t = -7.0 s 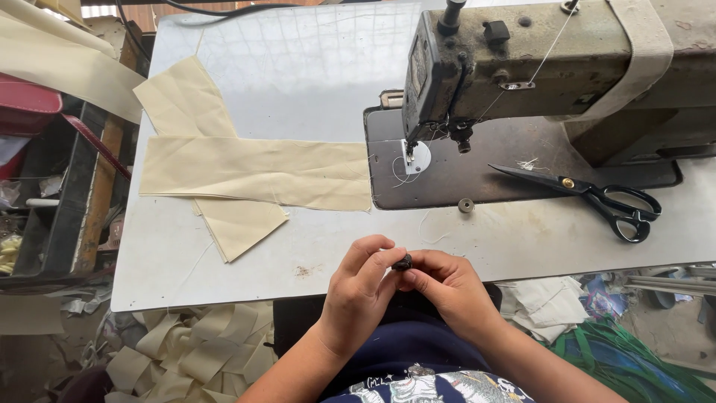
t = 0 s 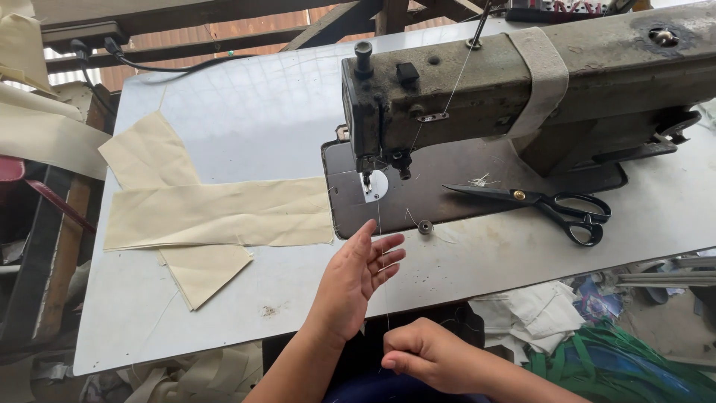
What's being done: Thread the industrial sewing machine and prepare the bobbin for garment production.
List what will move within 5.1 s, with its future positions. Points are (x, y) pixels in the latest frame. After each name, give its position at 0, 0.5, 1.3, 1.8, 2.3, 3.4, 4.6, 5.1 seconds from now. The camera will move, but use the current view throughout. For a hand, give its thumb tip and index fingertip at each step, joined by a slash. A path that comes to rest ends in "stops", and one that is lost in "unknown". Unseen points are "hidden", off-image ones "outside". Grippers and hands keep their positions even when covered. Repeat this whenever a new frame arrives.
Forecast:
small metal bobbin: (425, 227) (425, 227) (425, 227) (425, 227) (437, 246) (561, 279) (710, 201) (683, 202)
white sewing thread: (380, 237) (349, 218) (400, 213) (366, 223) stops
left hand: (365, 240)/(370, 223) (331, 268)/(334, 247) (435, 362)/(413, 350) (413, 359)/(409, 374) (406, 267)/(412, 231) (560, 284)/(563, 279) (693, 210)/(677, 209) (673, 209)/(657, 207)
right hand: (382, 358)/(404, 370) (672, 139)/(670, 138) (431, 282)/(419, 294) (490, 286)/(483, 281) (438, 252)/(428, 237) (580, 283)/(562, 267) outside (705, 202)/(703, 202)

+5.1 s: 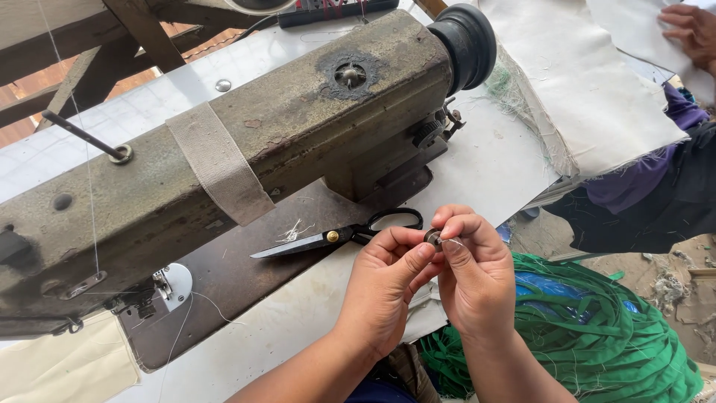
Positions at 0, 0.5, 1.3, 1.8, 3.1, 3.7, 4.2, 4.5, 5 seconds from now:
small metal bobbin: (434, 238) (427, 237) (419, 232) (425, 244) (415, 242) (422, 245) (427, 251) (418, 246) (454, 112)
left hand: (431, 246)/(424, 241) (424, 246)/(427, 226) (411, 241)/(414, 234) (416, 247)/(422, 228) (415, 256)/(400, 247) (421, 255)/(408, 249) (423, 262)/(412, 252) (414, 256)/(408, 247) (379, 319)/(386, 312)
right hand: (448, 237)/(446, 239) (440, 238)/(439, 241) (419, 250)/(425, 236) (437, 246)/(429, 236) (425, 256)/(427, 251) (434, 251)/(433, 253) (425, 266)/(419, 232) (423, 252)/(419, 235) (460, 98)/(462, 97)

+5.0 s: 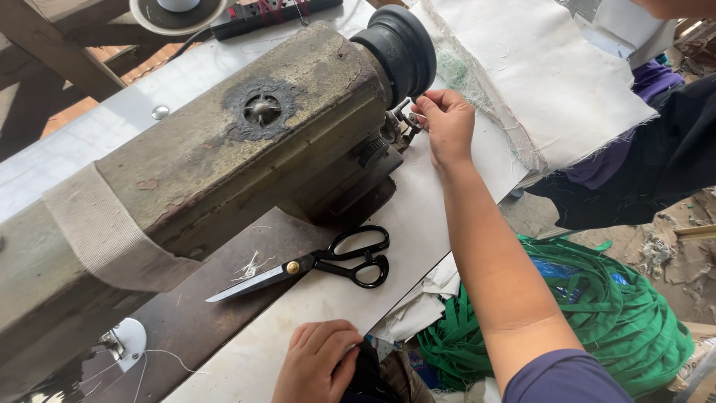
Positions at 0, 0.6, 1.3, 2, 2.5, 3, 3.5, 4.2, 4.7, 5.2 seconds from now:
left hand: (354, 349)/(360, 341) (349, 343)/(355, 337) (355, 348)/(366, 344) (358, 346)/(366, 338) (359, 357)/(368, 348) (361, 356)/(368, 356) (364, 330)/(366, 348) (362, 351)/(372, 352) (359, 353)/(371, 351) (359, 345)/(369, 348)
right hand: (419, 97)/(421, 96) (410, 104)/(410, 111) (409, 105)/(414, 106) (399, 119)/(412, 102) (404, 125)/(409, 111) (408, 130)/(425, 127) (407, 125)/(431, 127) (402, 122)/(401, 117) (403, 125)/(408, 131) (416, 109)/(415, 117)

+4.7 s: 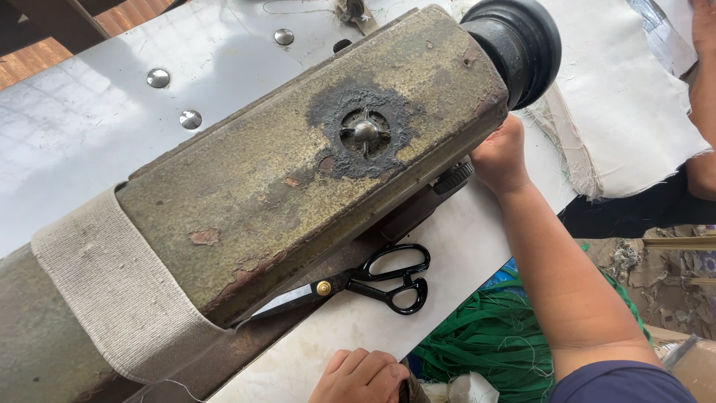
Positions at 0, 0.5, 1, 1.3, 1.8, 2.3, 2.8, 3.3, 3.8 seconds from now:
small metal bobbin: hidden hidden hidden (512, 145) (455, 324) (417, 327) (409, 336) (411, 362) hidden
left hand: (386, 380)/(401, 378) (389, 372)/(400, 376) (381, 378)/(395, 376) (390, 378)/(394, 368) (440, 333)/(447, 332) (401, 332)/(400, 336) (403, 345)/(399, 346) (404, 359)/(406, 366) (384, 352)/(382, 366)
right hand: (453, 128)/(459, 136) (471, 111)/(470, 121) (498, 85)/(509, 110) (526, 126)/(502, 143) (466, 308)/(436, 305) (431, 334)/(413, 307) (415, 333)/(418, 339) (421, 335)/(422, 348) (432, 325)/(411, 310)

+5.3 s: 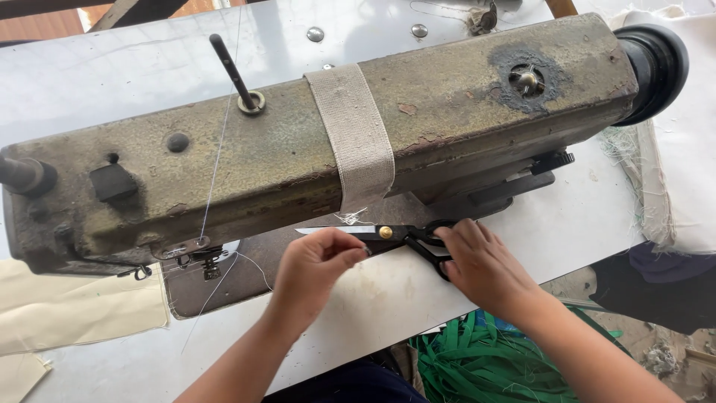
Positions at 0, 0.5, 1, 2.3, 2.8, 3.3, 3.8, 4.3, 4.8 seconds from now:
small metal bobbin: hidden hidden hidden hidden (351, 275) (378, 292) hidden hidden hidden
black tailor's scissors: (399, 234) (391, 232) (424, 270) (417, 313) (423, 246) (399, 233) stops
left hand: (366, 256)/(364, 248) (315, 262)/(313, 249) (324, 253)/(306, 258) (355, 277)/(307, 215) (348, 279)/(319, 217) (376, 291)/(337, 231) (373, 212)/(371, 220) (381, 187)/(368, 199) (367, 206)/(359, 232)
right hand: (448, 266)/(443, 236) (421, 236)/(409, 211) (457, 330)/(450, 321) (458, 371)/(445, 353) (455, 296)/(453, 264) (380, 294)/(374, 297) (423, 278)/(424, 284) (434, 281)/(437, 283) (439, 272)/(436, 277)

